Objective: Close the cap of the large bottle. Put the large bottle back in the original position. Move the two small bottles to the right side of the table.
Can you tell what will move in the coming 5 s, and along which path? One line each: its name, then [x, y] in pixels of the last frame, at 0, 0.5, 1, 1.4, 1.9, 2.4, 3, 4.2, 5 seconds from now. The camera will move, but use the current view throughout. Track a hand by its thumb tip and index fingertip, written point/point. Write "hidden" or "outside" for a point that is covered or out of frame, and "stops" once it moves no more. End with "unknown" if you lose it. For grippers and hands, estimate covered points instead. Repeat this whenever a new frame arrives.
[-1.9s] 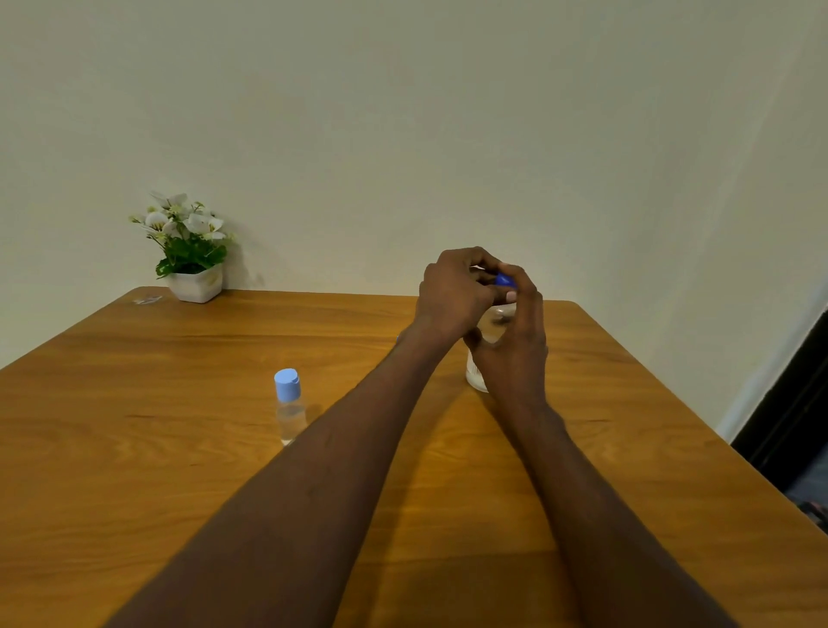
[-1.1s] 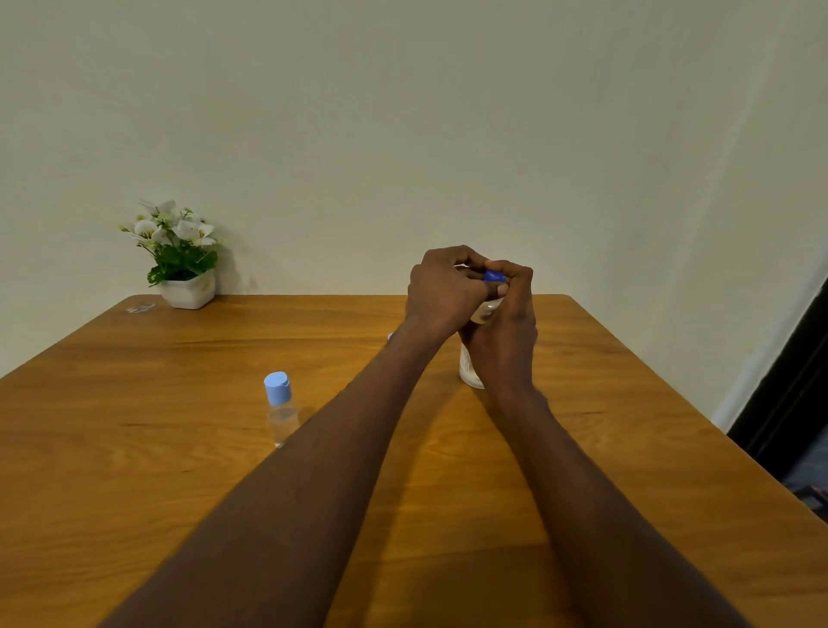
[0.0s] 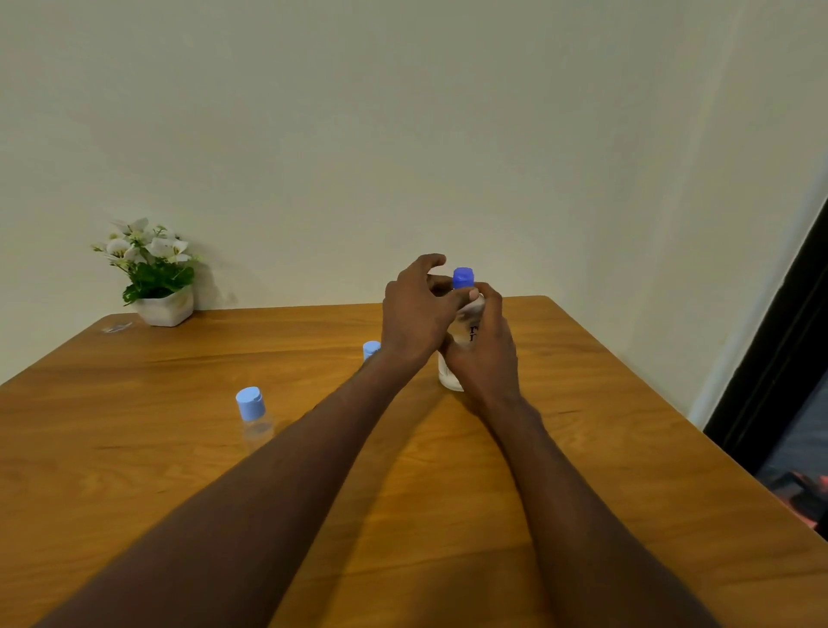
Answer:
large clear solution bottle with dark blue cap: [462, 331] [462, 324] [427, 285] [320, 239] [261, 287] [261, 293] [246, 282] stops
left hand: [472, 289]/[443, 258] [397, 247]/[385, 224] [220, 342]/[224, 336] [221, 344]/[224, 337] [211, 340]/[214, 331] [211, 341]/[213, 330] [210, 342]/[216, 332] [216, 333]/[221, 337] [184, 425]/[176, 478]
right hand: [429, 331]/[475, 283] [434, 318]/[479, 281] [398, 274]/[443, 233] [286, 230]/[326, 192] [233, 290]/[264, 248] [239, 302]/[261, 260] [230, 301]/[255, 279] [249, 284]/[256, 288] [379, 387]/[392, 371]

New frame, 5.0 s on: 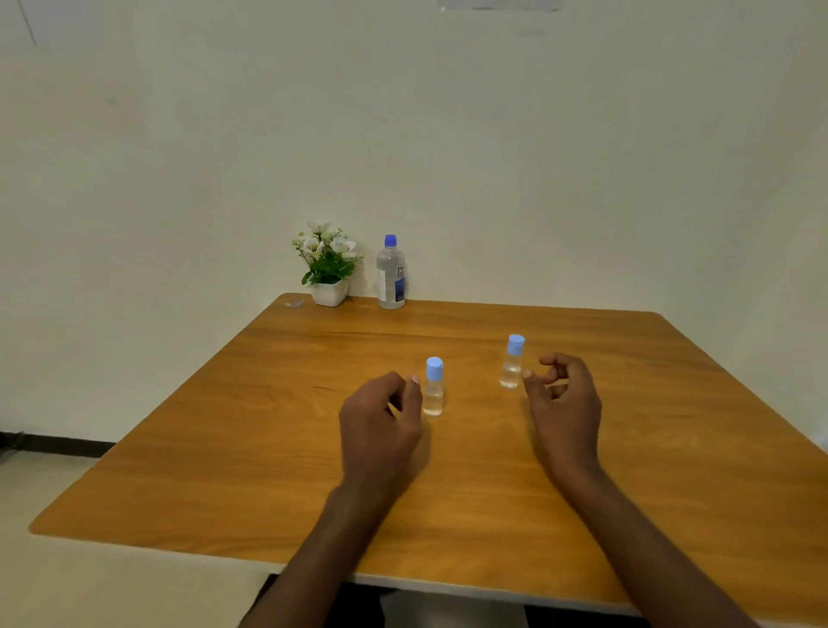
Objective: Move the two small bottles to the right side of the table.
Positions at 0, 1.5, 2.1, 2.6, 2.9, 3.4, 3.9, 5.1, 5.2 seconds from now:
small clear bottle with light blue cap: [512, 361] [598, 334] [660, 321] [621, 305] [624, 299] stops
left hand: [411, 374]/[406, 408] [554, 356]/[552, 348] [575, 339]/[575, 328] [584, 340]/[570, 330] [585, 337]/[572, 329] [582, 336]/[572, 328] [584, 336]/[573, 328] [575, 362]/[577, 355] [568, 375]/[572, 365]
right hand: [529, 370]/[540, 359] [597, 335]/[584, 334] [656, 320]/[658, 324] [618, 306]/[632, 295] [620, 311]/[630, 306] [611, 310]/[626, 312] [605, 313]/[647, 303] [568, 354]/[563, 351] [552, 359]/[548, 358]

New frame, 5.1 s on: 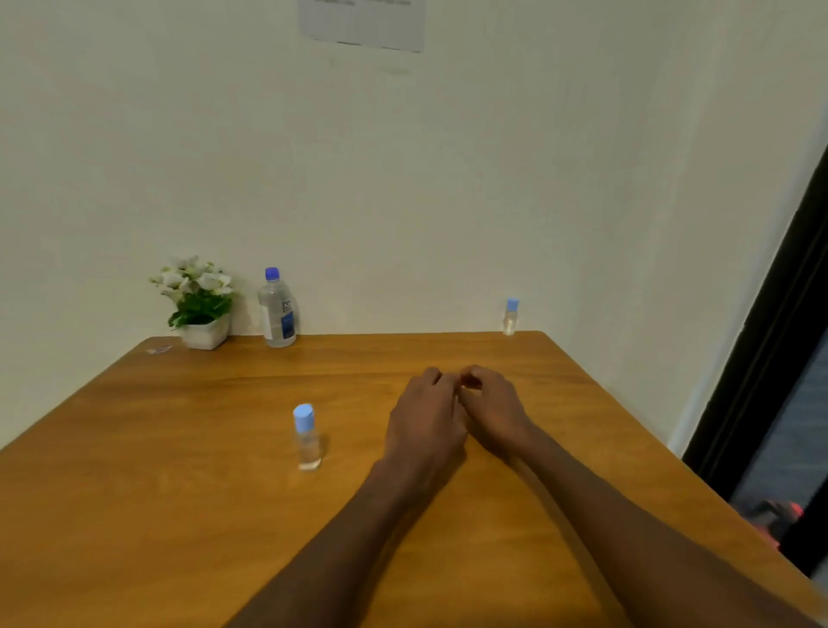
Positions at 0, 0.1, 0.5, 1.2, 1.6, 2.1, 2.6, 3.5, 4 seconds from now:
small clear bottle with light blue cap: [307, 436] [307, 436] [307, 436] [350, 382] [377, 373] [472, 345] [498, 324] [497, 315] [498, 316]
left hand: [456, 393]/[459, 385] [442, 411]/[448, 399] [262, 468]/[256, 482] [291, 408]/[296, 413] [297, 401]/[297, 378] [411, 368]/[406, 340] [435, 351]/[421, 340] stops
right hand: [455, 383]/[450, 380] [435, 391]/[432, 390] [320, 451]/[344, 399] [345, 392]/[338, 382] [370, 382]/[364, 367] [460, 343]/[473, 339] [489, 335]/[504, 332] stops

